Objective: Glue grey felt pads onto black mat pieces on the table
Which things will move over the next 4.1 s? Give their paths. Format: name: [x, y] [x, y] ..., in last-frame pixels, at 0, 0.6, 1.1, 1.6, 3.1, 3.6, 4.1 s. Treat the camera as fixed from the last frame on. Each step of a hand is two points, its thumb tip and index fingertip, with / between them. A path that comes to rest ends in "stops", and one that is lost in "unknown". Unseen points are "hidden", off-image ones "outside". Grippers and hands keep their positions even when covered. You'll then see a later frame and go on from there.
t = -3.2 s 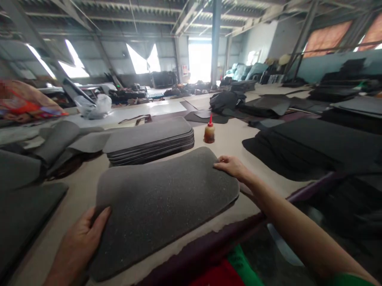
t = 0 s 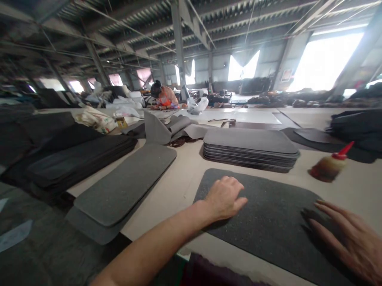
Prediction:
grey felt pad: [266, 218] [266, 218] [266, 218] [266, 218] [266, 218] [269, 197] [272, 88]
left hand: [245, 200]/[242, 191] [258, 207]/[251, 188] [240, 192]/[232, 175] [236, 185]/[222, 172] unknown
right hand: [317, 228]/[313, 202] [314, 223]/[332, 214] [242, 186]/[250, 176] [270, 186]/[291, 183] unknown

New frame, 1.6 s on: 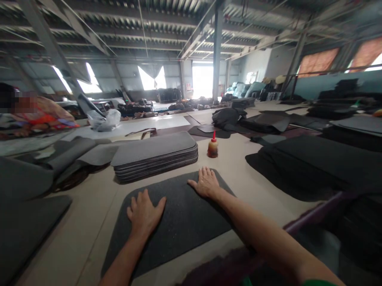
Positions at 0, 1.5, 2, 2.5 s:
grey felt pad: [173, 218] [173, 218] [173, 198] [148, 103]

